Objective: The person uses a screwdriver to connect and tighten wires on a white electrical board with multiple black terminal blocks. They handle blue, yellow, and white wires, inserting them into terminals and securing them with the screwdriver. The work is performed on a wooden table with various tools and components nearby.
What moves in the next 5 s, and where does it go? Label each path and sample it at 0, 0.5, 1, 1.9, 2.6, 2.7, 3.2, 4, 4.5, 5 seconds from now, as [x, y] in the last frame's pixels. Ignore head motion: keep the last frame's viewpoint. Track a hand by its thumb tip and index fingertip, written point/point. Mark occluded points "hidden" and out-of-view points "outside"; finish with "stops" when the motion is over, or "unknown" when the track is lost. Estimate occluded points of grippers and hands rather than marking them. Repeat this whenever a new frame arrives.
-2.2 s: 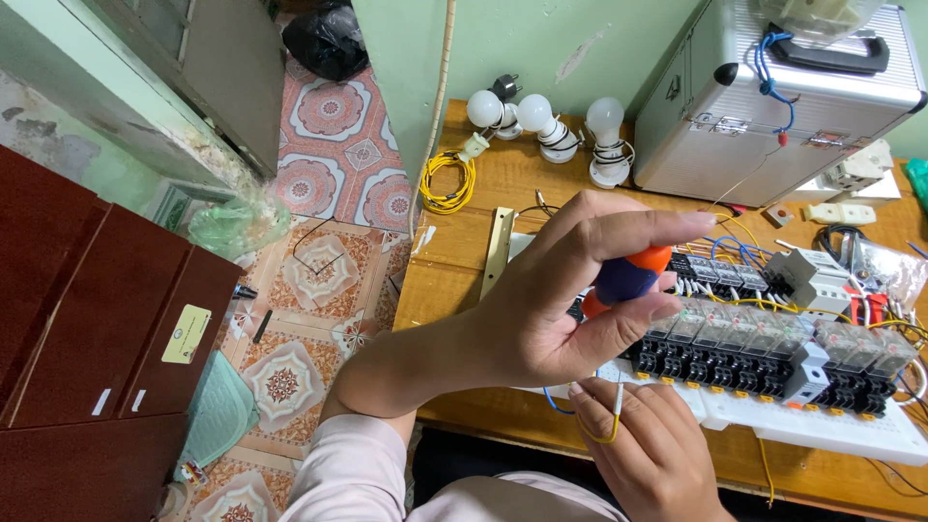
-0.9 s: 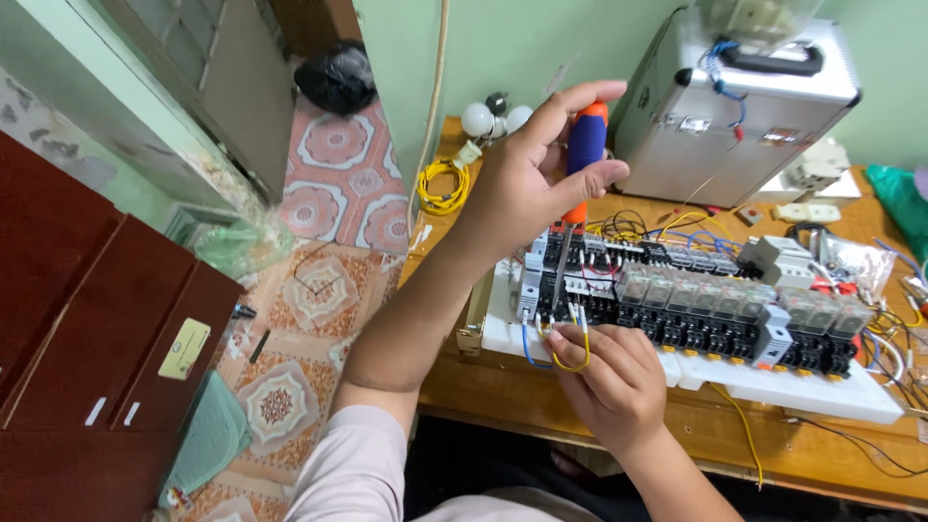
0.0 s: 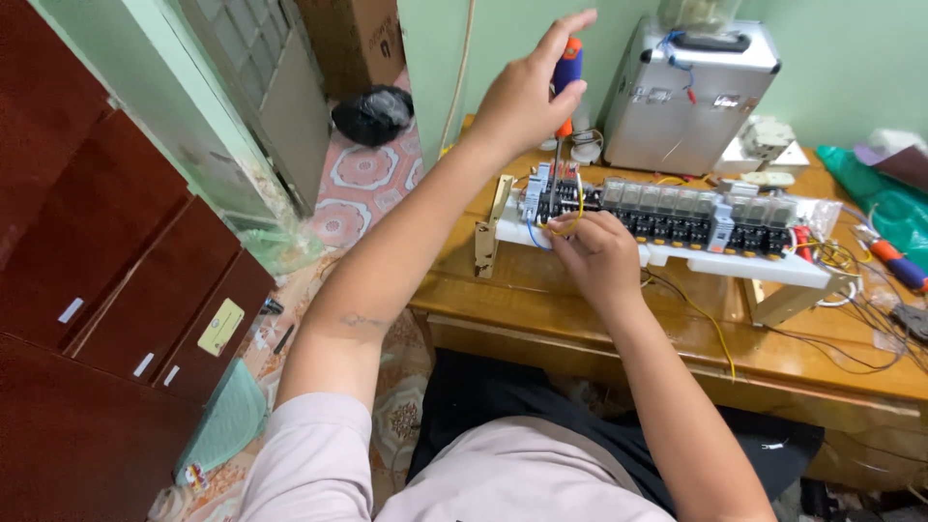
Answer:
left hand: [581, 86]/[589, 29] [593, 80]/[612, 40] [616, 77]/[609, 44] [597, 86]/[595, 43] [572, 80]/[587, 40] [572, 80]/[585, 42] [570, 83]/[583, 40] [573, 87]/[570, 33] [574, 92]/[569, 33] [579, 90]/[560, 38]
right hand: [547, 235]/[555, 233] [548, 237]/[554, 234] [548, 239]/[552, 233] [550, 242]/[554, 238] [595, 211]/[586, 204] [599, 214]/[594, 206] [597, 210]/[590, 205] [603, 204]/[595, 200] stops

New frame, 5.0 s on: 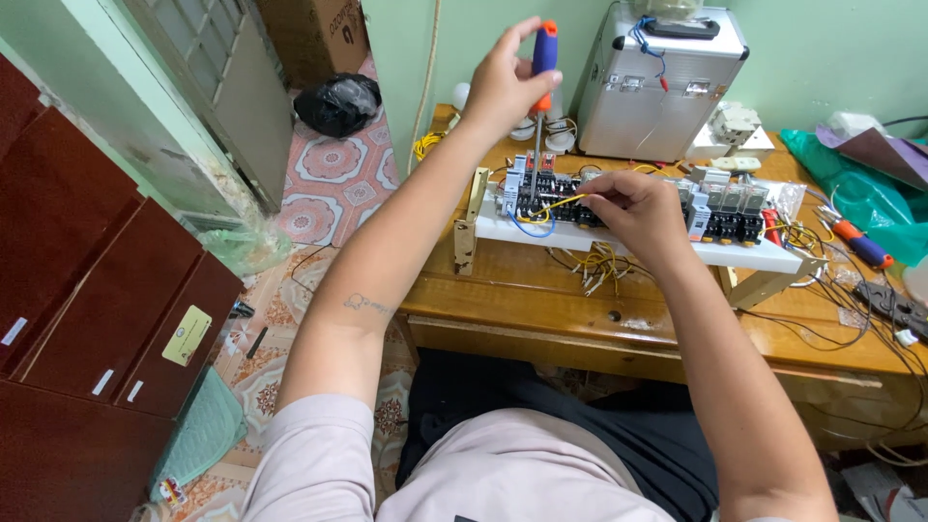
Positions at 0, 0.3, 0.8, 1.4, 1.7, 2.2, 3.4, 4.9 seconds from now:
orange and blue screwdriver: [541, 101] [548, 90] [555, 102] [554, 103] [556, 106] [580, 111] [592, 102] [598, 109]
left hand: [557, 75]/[536, 19] [562, 62]/[544, 29] [575, 73]/[557, 68] [574, 73]/[556, 70] [575, 75]/[559, 59] [597, 89]/[584, 21] [618, 86]/[615, 16] [637, 75]/[626, 29]
right hand: [586, 198]/[581, 194] [586, 198]/[583, 193] [583, 201]/[588, 198] [581, 203]/[586, 202] [580, 208]/[583, 208] [564, 224]/[577, 215] stops

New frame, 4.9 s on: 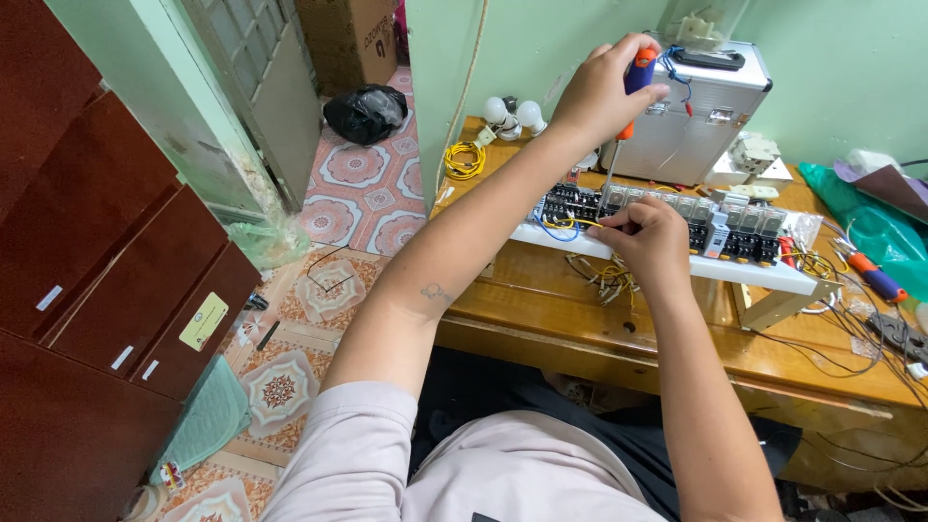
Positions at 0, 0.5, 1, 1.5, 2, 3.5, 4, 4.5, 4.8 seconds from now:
orange and blue screwdriver: [626, 125] [623, 127] [632, 127] [618, 77] [505, 288] [540, 271] stops
small wire with white ends: hidden hidden hidden hidden hidden hidden hidden [869, 251] [892, 321]
left hand: [665, 95]/[658, 53] [651, 77]/[658, 44] [659, 74]/[674, 45] [620, 23]/outside [487, 295]/[451, 288] [540, 290]/[542, 282] stops
right hand: [589, 231]/[604, 227] [587, 230]/[602, 227] [588, 230]/[604, 229] [597, 234]/[601, 226] [604, 233]/[608, 228] [855, 357]/[870, 348] [809, 315]/[804, 304] [867, 273]/[874, 260] [863, 315]/[874, 308]

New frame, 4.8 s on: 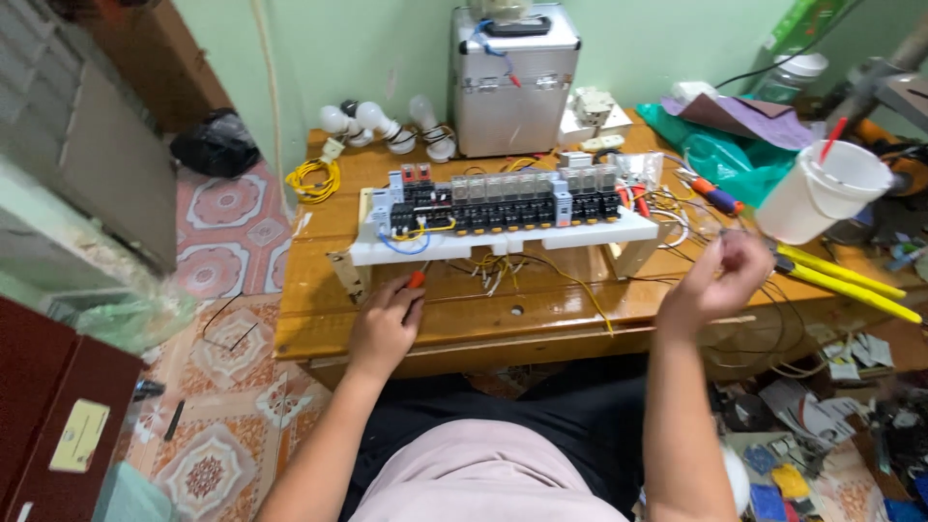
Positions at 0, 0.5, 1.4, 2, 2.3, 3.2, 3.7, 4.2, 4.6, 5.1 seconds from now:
bunch of loose jumper wires: [499, 271] [495, 265] [499, 254] [503, 254] [501, 265] [484, 274] [469, 289] [490, 278] [495, 265] [502, 267]
left hand: [421, 299]/[422, 292] [418, 301]/[422, 283] [413, 301]/[420, 281] [413, 301]/[421, 285] [412, 300]/[421, 286] [412, 301]/[420, 287] [414, 300]/[419, 287] [452, 326]/[447, 306] [474, 274]/[468, 269] [509, 289]/[481, 246]
right hand: [701, 240]/[707, 232] [497, 277]/[488, 272] [504, 270]/[484, 263] [490, 257]/[495, 250] [494, 260]/[489, 253] [458, 287]/[451, 287] [468, 269]/[465, 266] [515, 241]/[518, 242] [513, 249]/[528, 243] [521, 253]/[539, 243]

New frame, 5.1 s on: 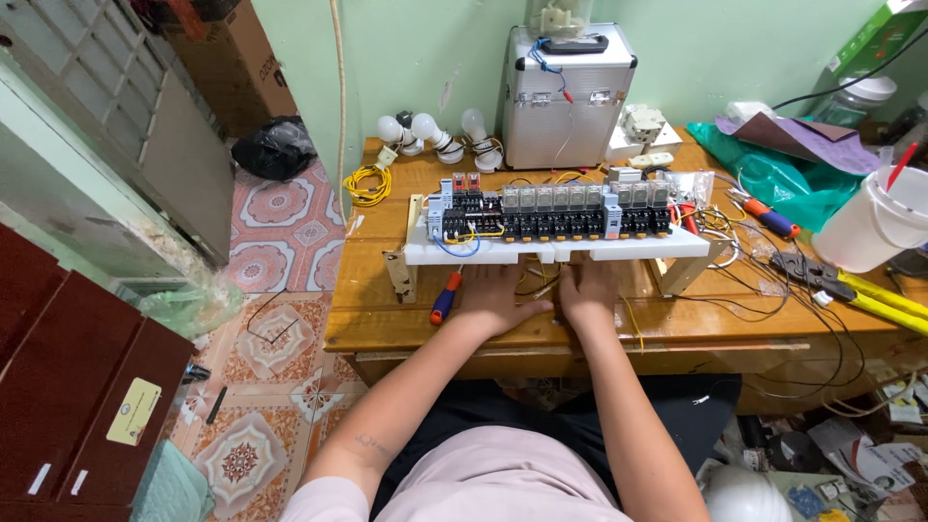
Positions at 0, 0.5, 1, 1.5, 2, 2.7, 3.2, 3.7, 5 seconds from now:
orange and blue screwdriver: [451, 286] [451, 286] [451, 286] [451, 284] [450, 285] [451, 283] [451, 286] [448, 287] [481, 293]
bunch of loose jumper wires: [542, 280] [544, 271] [537, 260] [522, 289] [521, 284] [526, 284] [527, 296] [541, 308] [745, 240]
left hand: [551, 301]/[524, 257] [540, 304]/[540, 269] [469, 318]/[484, 303] [458, 313]/[467, 305] [459, 315]/[467, 307] [459, 315]/[462, 309] [458, 318]/[466, 310] [458, 317]/[465, 307] [462, 320]/[473, 309]
right hand: [563, 266]/[582, 257] [538, 261]/[563, 248] [507, 261]/[534, 241] [521, 261]/[528, 263] [523, 272]/[531, 265] [522, 276]/[534, 274] [502, 273]/[527, 263] [501, 286]/[514, 277] [731, 214]/[736, 176]

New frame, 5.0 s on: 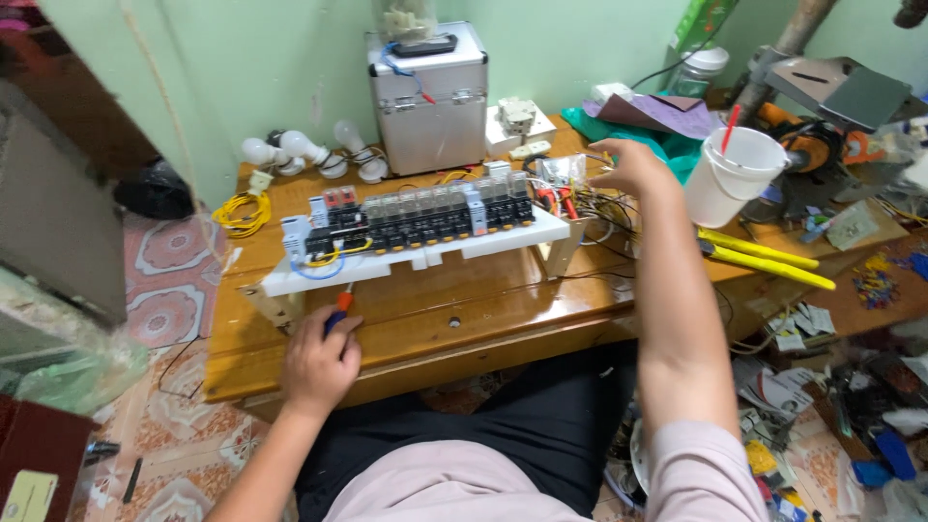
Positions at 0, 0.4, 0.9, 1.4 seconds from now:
orange and blue screwdriver: [344, 303] [335, 308] [401, 383] [594, 344]
left hand: [348, 333]/[357, 320] [340, 339]/[338, 315] [373, 412]/[387, 396] [417, 440]/[426, 425]
right hand: [591, 185]/[591, 149] [493, 302]/[489, 305] [404, 430]/[395, 385] [568, 337]/[563, 330]

